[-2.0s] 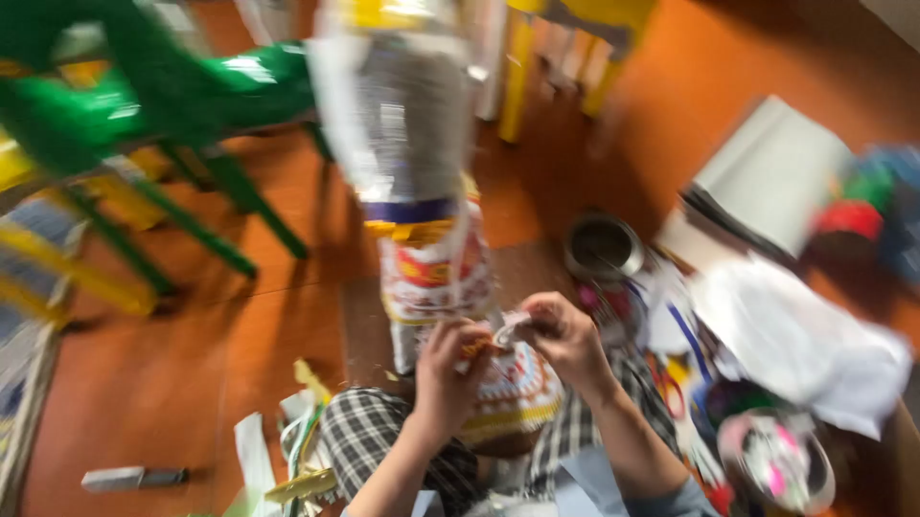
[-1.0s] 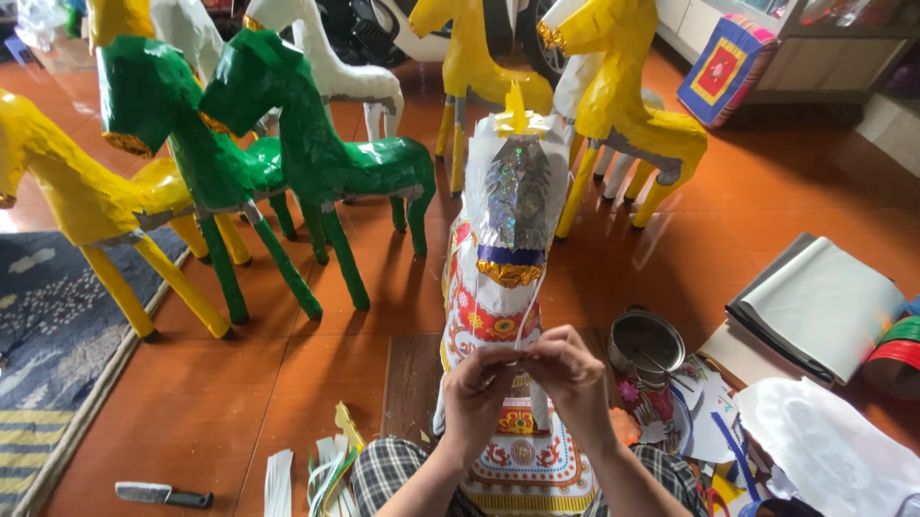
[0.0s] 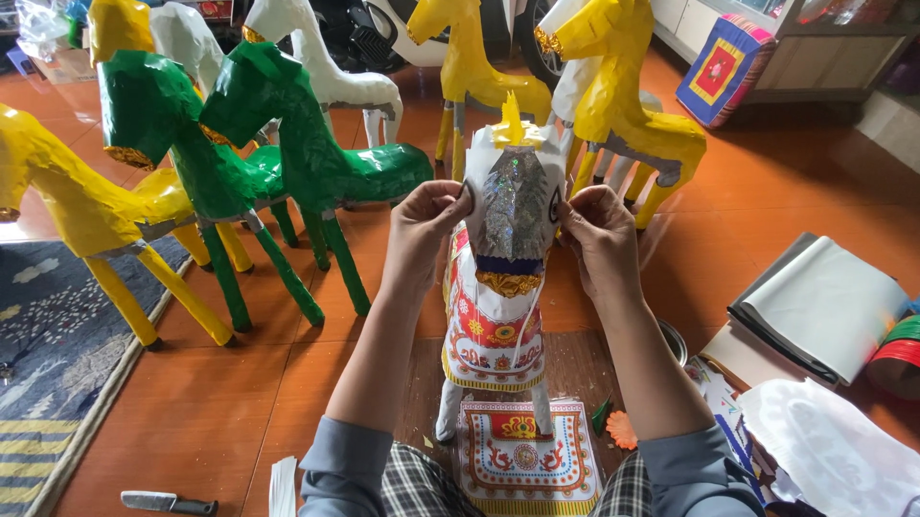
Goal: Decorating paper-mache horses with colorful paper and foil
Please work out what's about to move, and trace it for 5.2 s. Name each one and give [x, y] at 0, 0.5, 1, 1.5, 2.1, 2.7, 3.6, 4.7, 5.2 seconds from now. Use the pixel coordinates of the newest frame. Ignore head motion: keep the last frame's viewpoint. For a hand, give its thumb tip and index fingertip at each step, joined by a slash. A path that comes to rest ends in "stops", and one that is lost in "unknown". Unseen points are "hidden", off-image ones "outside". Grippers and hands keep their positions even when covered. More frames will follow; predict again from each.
left hand: [479, 193]/[467, 187] [482, 197]/[466, 196] [457, 217]/[466, 195] [462, 239]/[479, 203] [441, 220]/[467, 181] [449, 251]/[470, 217] [426, 457]/[426, 447] unknown
right hand: [559, 202]/[571, 204] [560, 202]/[574, 203] [573, 208]/[578, 204] [553, 203]/[560, 188] [574, 208]/[566, 191] [549, 248]/[541, 223] [660, 466]/[659, 455] outside [777, 470]/[774, 475]

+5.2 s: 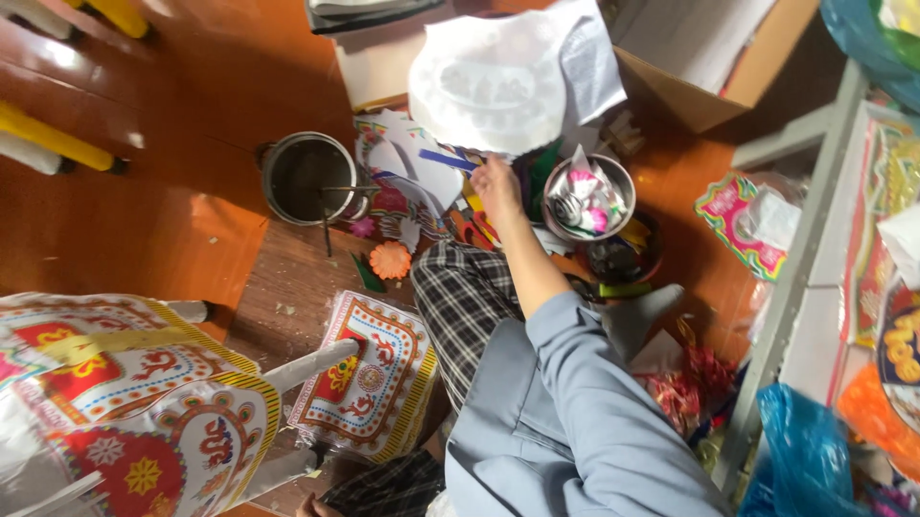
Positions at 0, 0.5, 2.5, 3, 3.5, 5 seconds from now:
large white paper sheet: [506, 79] [512, 49] stops
pink tin of paper pieces: [588, 197] [588, 197] [675, 179] [658, 162] stops
right hand: [489, 155]/[492, 158] [518, 76]/[517, 75] [686, 208]/[694, 205] [715, 360]/[716, 354] [612, 261]/[610, 261] [460, 242]/[448, 235]

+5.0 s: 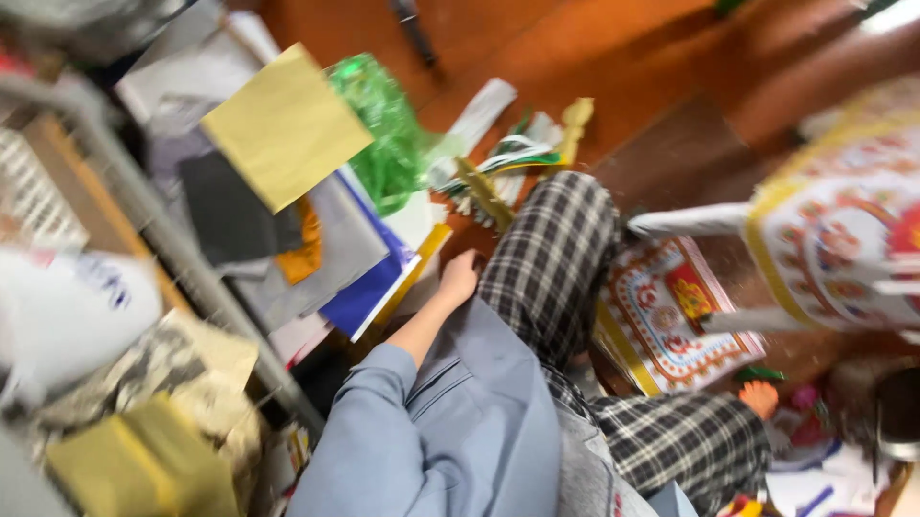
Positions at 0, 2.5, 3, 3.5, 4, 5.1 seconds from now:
round cookie tin of folded papers: hidden outside [782, 466] [759, 427] [754, 435] outside
left hand: [482, 262]/[486, 257] [590, 325]/[603, 319] [806, 433]/[836, 430] [753, 496]/[775, 478] [714, 487]/[734, 490] [611, 305]/[607, 299]
right hand: [719, 472]/[726, 459] outside [710, 474]/[694, 469] [688, 440]/[676, 439] [692, 445]/[674, 442] outside

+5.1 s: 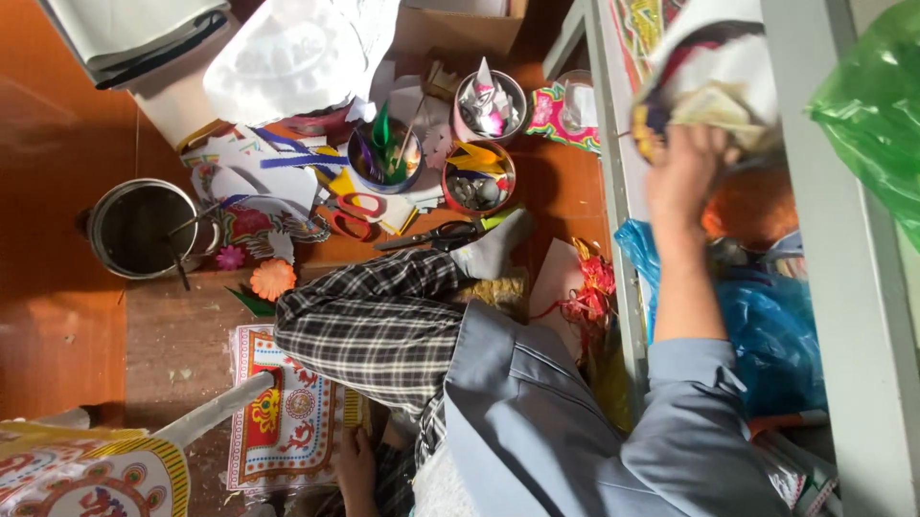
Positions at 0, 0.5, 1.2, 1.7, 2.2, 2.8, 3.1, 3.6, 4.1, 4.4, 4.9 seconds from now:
decorated white paper-mache horse: [86, 474] [86, 474] [86, 474] [86, 474] [86, 474] [86, 474] [86, 474] outside outside outside outside
round cookie tin of folded papers: [712, 93] [731, 114] [733, 128] [733, 128] hidden hidden hidden hidden hidden hidden hidden
left hand: [359, 430]/[359, 425] [360, 435]/[359, 431] [341, 452]/[335, 442] [336, 456]/[323, 448] [258, 492]/[237, 486] outside outside unknown
right hand: [664, 151]/[666, 136] [695, 156]/[706, 142] [633, 149]/[623, 129] [590, 127]/[593, 133] [197, 343]/[207, 338] outside outside unknown

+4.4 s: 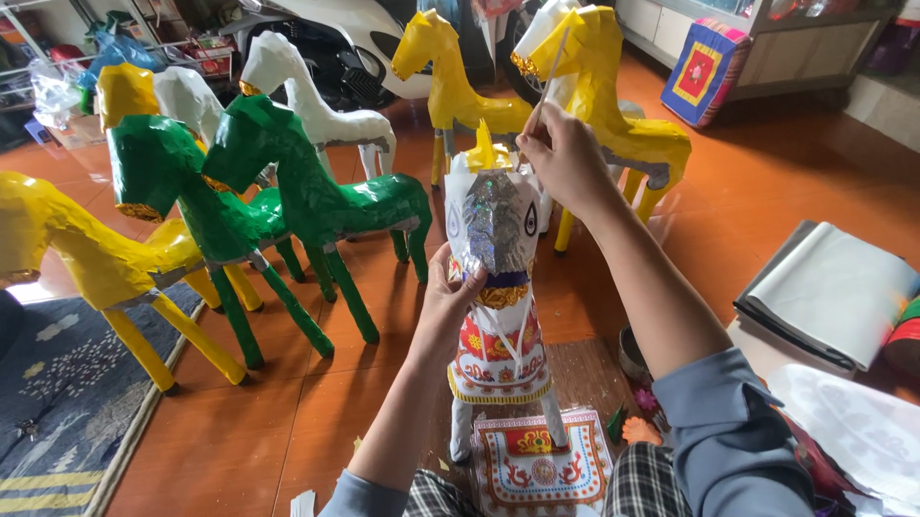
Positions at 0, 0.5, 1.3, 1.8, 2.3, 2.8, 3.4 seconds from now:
decorated white paper-mache horse: [497, 299] [498, 291] [505, 296] [508, 300] [510, 298] [512, 291] [421, 300]
thin wooden glue stick: [546, 86] [539, 99] [421, 75] [415, 81] [429, 89] [443, 97] [721, 463]
left hand: [484, 264]/[451, 239] [481, 259]/[447, 239] [478, 270]/[452, 239] [481, 274]/[451, 244] [480, 272]/[452, 242] [472, 270]/[446, 239] [509, 322]/[515, 325]
right hand: [517, 136]/[523, 143] [513, 128]/[523, 153] [429, 127]/[441, 125] [428, 131]/[438, 128] [437, 136]/[436, 116] [439, 134]/[447, 142] [716, 482]/[715, 486]

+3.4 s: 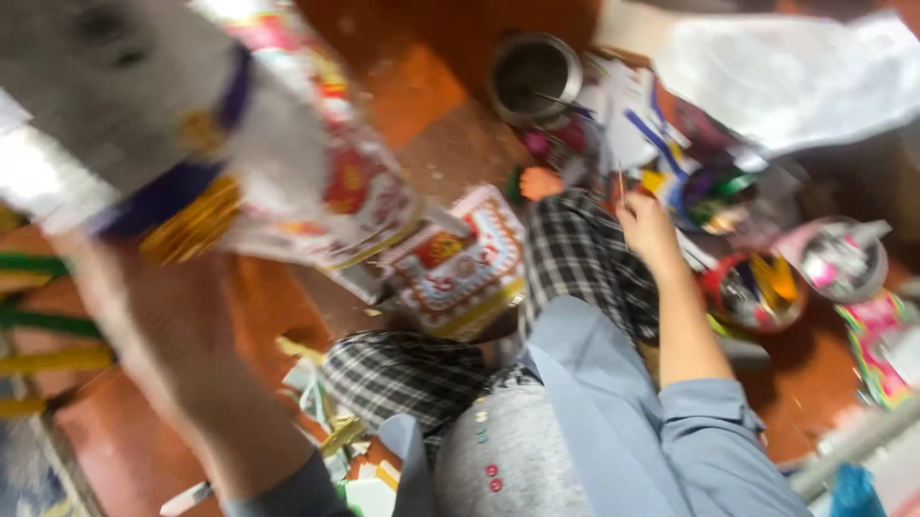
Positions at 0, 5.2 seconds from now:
decorated white paper-mache horse: [244, 144] [282, 184]
left hand: [350, 140]/[359, 137] [439, 310]/[438, 304]
right hand: [618, 208]/[618, 210] outside

